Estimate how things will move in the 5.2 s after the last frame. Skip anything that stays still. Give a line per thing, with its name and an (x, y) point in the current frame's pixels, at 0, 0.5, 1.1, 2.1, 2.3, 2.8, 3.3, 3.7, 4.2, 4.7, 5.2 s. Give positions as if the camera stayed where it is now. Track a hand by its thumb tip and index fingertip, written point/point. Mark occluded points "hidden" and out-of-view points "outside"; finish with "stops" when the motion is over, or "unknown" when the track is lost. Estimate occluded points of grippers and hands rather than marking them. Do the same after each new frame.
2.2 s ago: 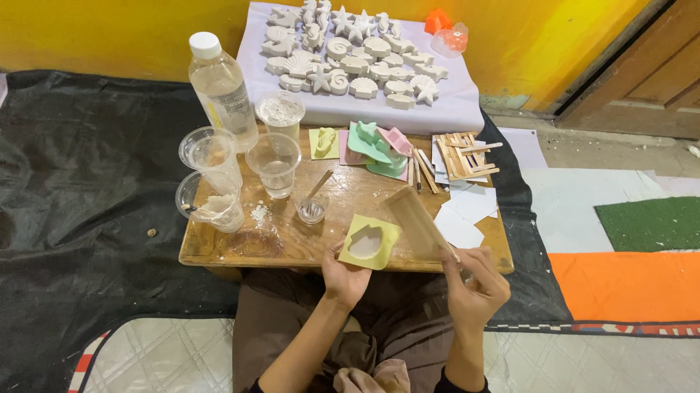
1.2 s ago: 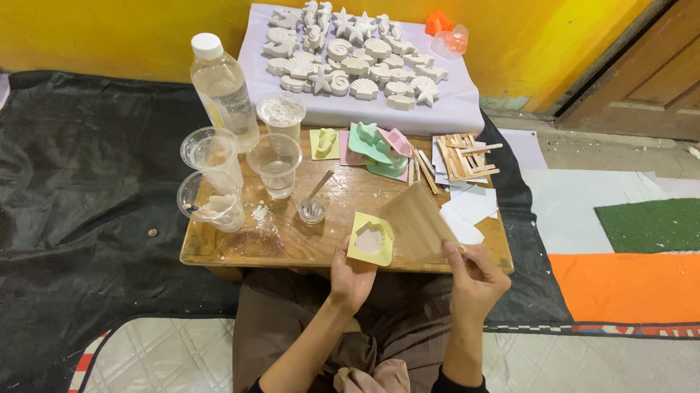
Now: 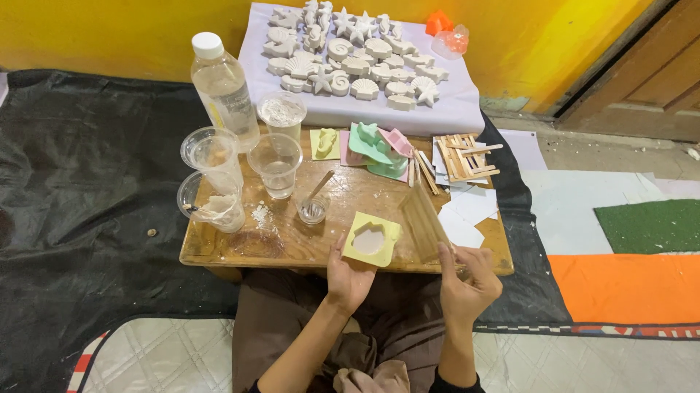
yellow silicone mold filled with plaster: (371, 239) (371, 238) (372, 241) (376, 239) (375, 238) (376, 236) (372, 258) (369, 264) (366, 264) (378, 249) (375, 241)
flat panel of wooden craft sticks: (424, 223) (429, 222) (416, 228) (436, 218) (435, 217) (428, 223) (402, 233) (408, 233) (415, 236) (449, 215) (433, 215)
left hand: (342, 235)/(366, 220) (343, 235)/(365, 221) (347, 237)/(368, 224) (347, 237)/(370, 224) (349, 238)/(369, 224) (355, 240)/(372, 229) (357, 239)/(377, 234) (358, 239)/(379, 240) (356, 237)/(376, 238) (357, 233)/(376, 236) (350, 229)/(373, 228)
right hand: (441, 245)/(445, 249) (450, 248)/(454, 252) (441, 244)/(446, 251) (456, 233)/(460, 244) (454, 230)/(455, 240) (448, 232)/(454, 242) (443, 235)/(446, 250) (446, 237)/(449, 250) (445, 251)/(454, 266) (477, 234)/(477, 246) (455, 232)/(459, 240)

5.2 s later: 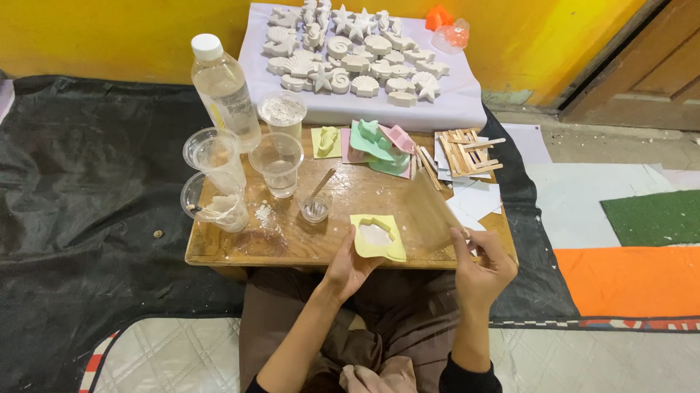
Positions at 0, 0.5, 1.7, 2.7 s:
yellow silicone mold filled with plaster: (376, 237) (381, 255) (354, 268) (367, 249)
flat panel of wooden craft sticks: (432, 210) (412, 231) (408, 246) (421, 220)
left hand: (351, 226)/(374, 225) (358, 224)/(383, 243) (357, 235)/(367, 251) (353, 221)/(360, 226)
right hand: (454, 226)/(458, 234) (448, 229)/(453, 236) (444, 253)/(455, 261) (445, 236)/(449, 247)

